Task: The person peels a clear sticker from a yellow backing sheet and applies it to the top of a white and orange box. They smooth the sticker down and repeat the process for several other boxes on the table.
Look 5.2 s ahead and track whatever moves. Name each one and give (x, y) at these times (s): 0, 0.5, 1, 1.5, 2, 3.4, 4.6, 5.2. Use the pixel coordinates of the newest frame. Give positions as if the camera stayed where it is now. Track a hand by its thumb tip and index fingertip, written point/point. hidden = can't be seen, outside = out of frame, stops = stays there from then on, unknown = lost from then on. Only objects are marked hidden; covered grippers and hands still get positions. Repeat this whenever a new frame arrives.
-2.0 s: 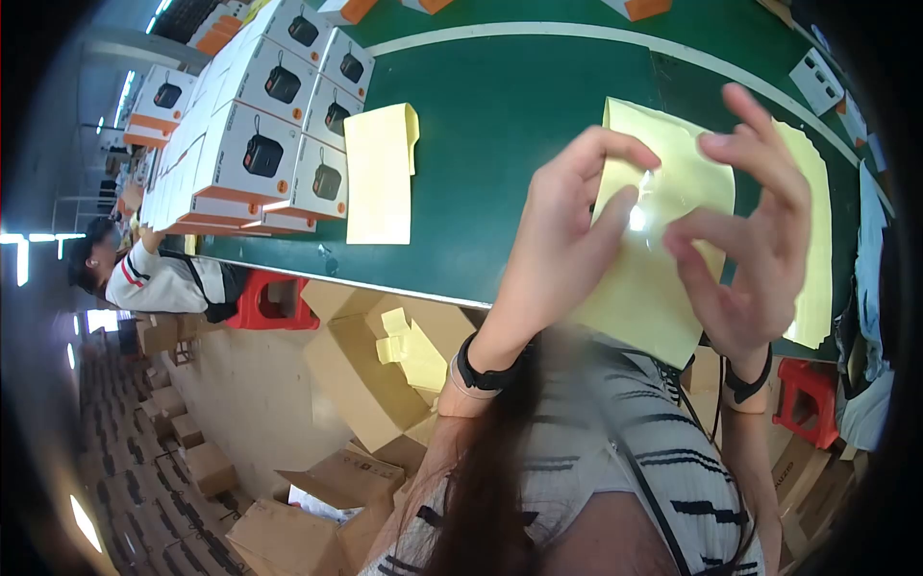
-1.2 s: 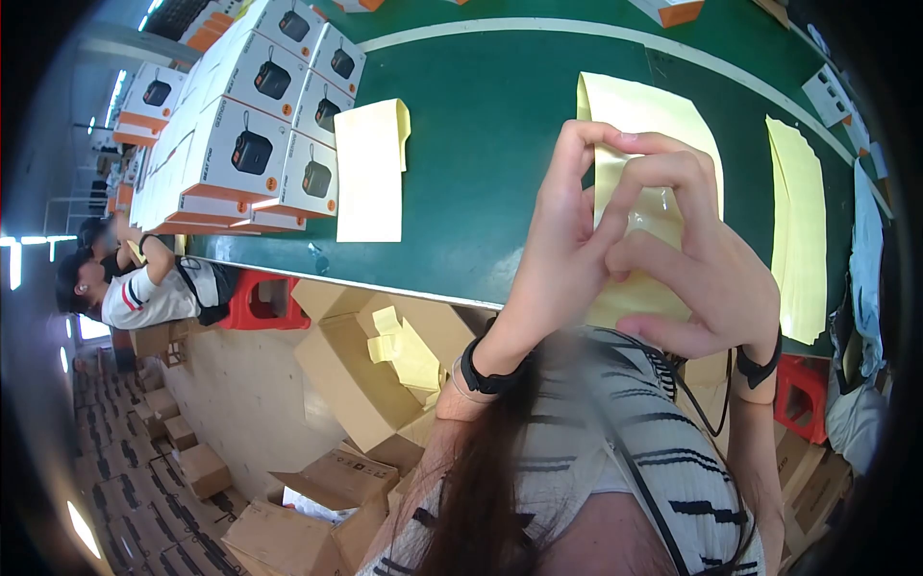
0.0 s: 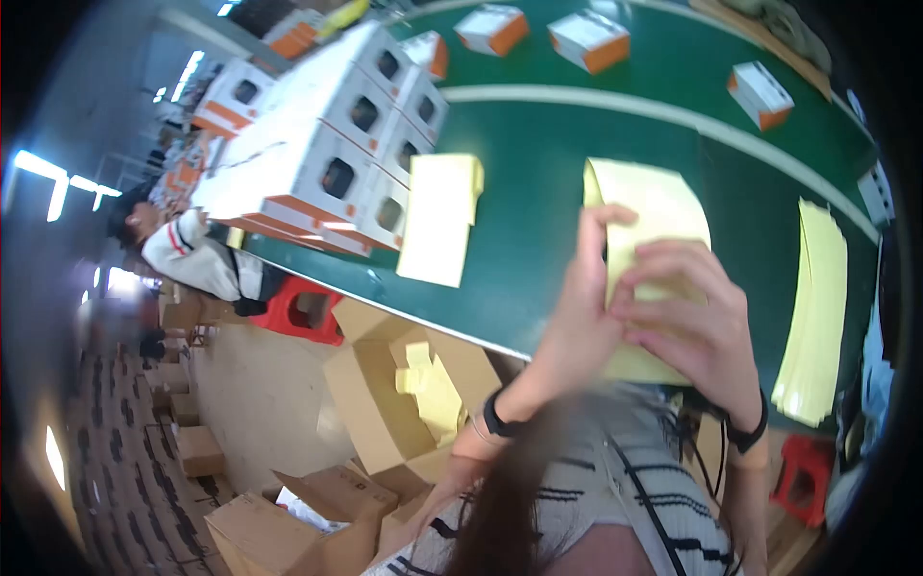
yellow backing sheet: (649, 259) (660, 224) (620, 221) (619, 241) (625, 285) (646, 292) (623, 288) (645, 289)
clear round sticker: hidden (672, 212) (741, 101) (785, 205) (750, 246) (794, 209) (784, 201) (742, 216)
left hand: (625, 289)/(628, 217) (638, 234)/(630, 166) (587, 258)/(573, 189) (597, 280)/(577, 193) (617, 293)/(554, 161) (636, 298)/(644, 225) (620, 267)/(634, 214) (639, 278)/(666, 230)
right hand: (633, 340)/(627, 306) (687, 291)/(698, 272) (685, 226)/(742, 126) (667, 272)/(784, 200) (658, 284)/(749, 257) (680, 273)/(769, 205) (680, 256)/(771, 202) (673, 235)/(684, 234)

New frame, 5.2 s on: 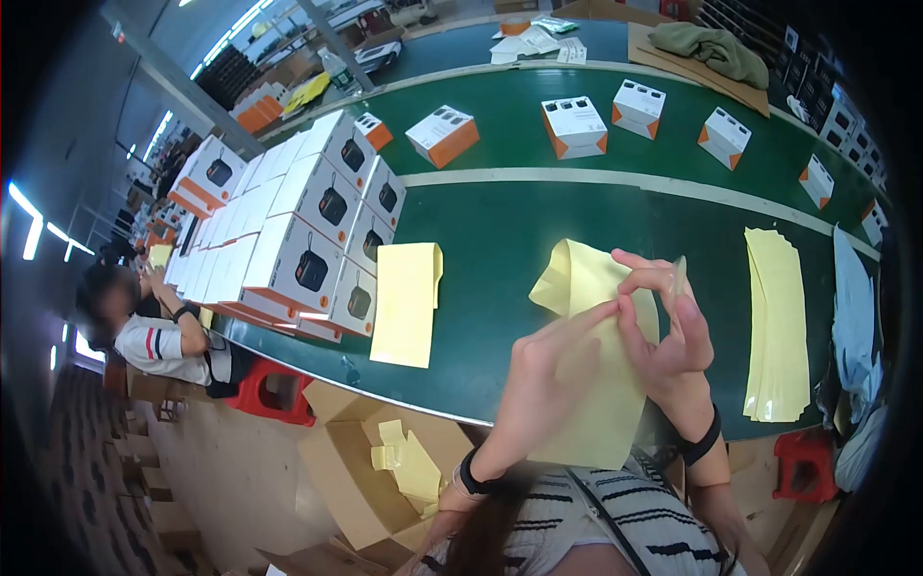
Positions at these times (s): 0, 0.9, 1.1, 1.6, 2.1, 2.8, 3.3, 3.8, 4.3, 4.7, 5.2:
yellow backing sheet: (598, 353) (605, 361) (585, 327) (533, 370) (517, 394) (535, 437) (539, 382) (577, 322) (565, 335) (555, 345) (557, 357)
clear round sticker: (679, 274) (760, 227) (745, 220) hidden hidden hidden hidden hidden hidden hidden hidden
clear round sticker: hidden (582, 268) (516, 248) hidden hidden hidden hidden (502, 269) (494, 289) (488, 304) (484, 309)
left hand: (593, 344)/(612, 299) (588, 355)/(574, 278) (566, 338)/(519, 260) (509, 378)/(460, 322) (491, 397)/(436, 348) (518, 457)/(473, 399) (522, 394)/(469, 345) (556, 345)/(537, 302) unknown
right hand: (619, 301)/(628, 301) (684, 288)/(753, 238) (689, 303)/(760, 230) unknown

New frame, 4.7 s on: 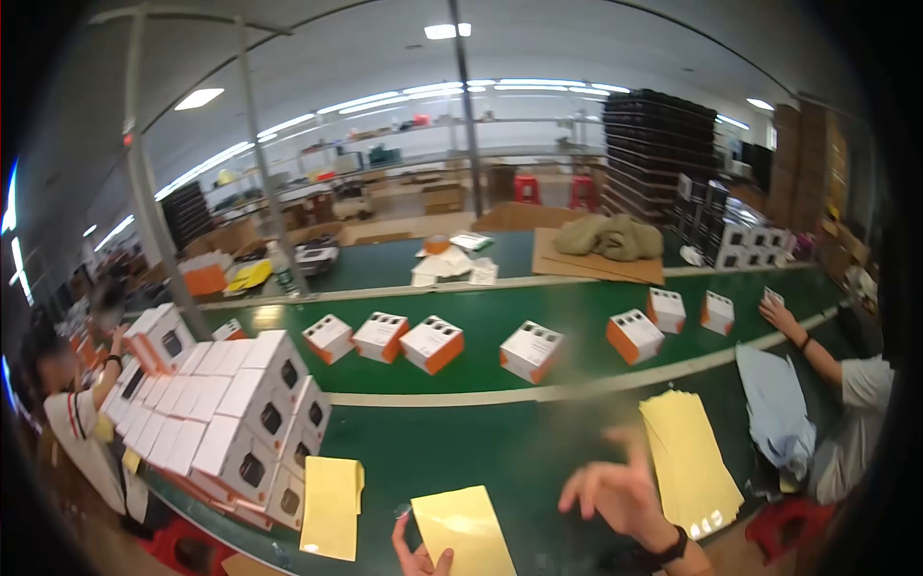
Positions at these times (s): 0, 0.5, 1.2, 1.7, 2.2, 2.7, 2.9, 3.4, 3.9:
yellow backing sheet: (464, 537) (468, 546) outside (524, 573) outside (511, 572) (509, 574) (475, 563) (474, 536)
clear round sticker: (404, 510) (400, 513) (493, 489) (442, 499) hidden hidden hidden hidden hidden
left hand: (454, 551)/(408, 515) (452, 549)/(396, 517) outside/(482, 491) (517, 559)/(435, 504) (507, 562)/(422, 513) (498, 570)/(487, 516) (489, 573)/(485, 521) (450, 574)/(444, 511) (446, 547)/(413, 490)
right hand: (638, 483)/(612, 434) (586, 456)/(581, 458) (567, 472)/(557, 492) (542, 494)/(532, 508) (519, 510)/(524, 500) (498, 514)/(502, 500) (483, 516)/(489, 501) (458, 503)/(460, 487) (452, 478)/(431, 460)

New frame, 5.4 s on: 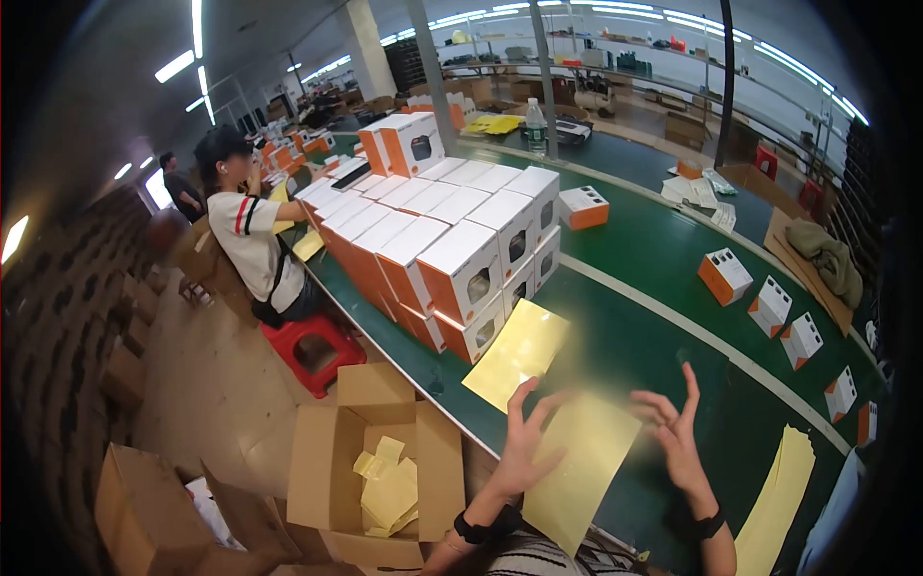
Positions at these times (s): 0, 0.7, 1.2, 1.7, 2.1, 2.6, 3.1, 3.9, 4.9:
yellow backing sheet: (580, 464) (567, 449) (565, 450) (565, 447) (565, 448) (564, 446) (562, 447) (557, 445) (556, 439)
left hand: (564, 445)/(532, 377) (552, 434)/(522, 374) (555, 432)/(523, 370) (554, 433)/(523, 370) (553, 433)/(523, 370) stops
right hand: (659, 424)/(686, 361) (655, 425)/(648, 402) (669, 417)/(652, 405) stops

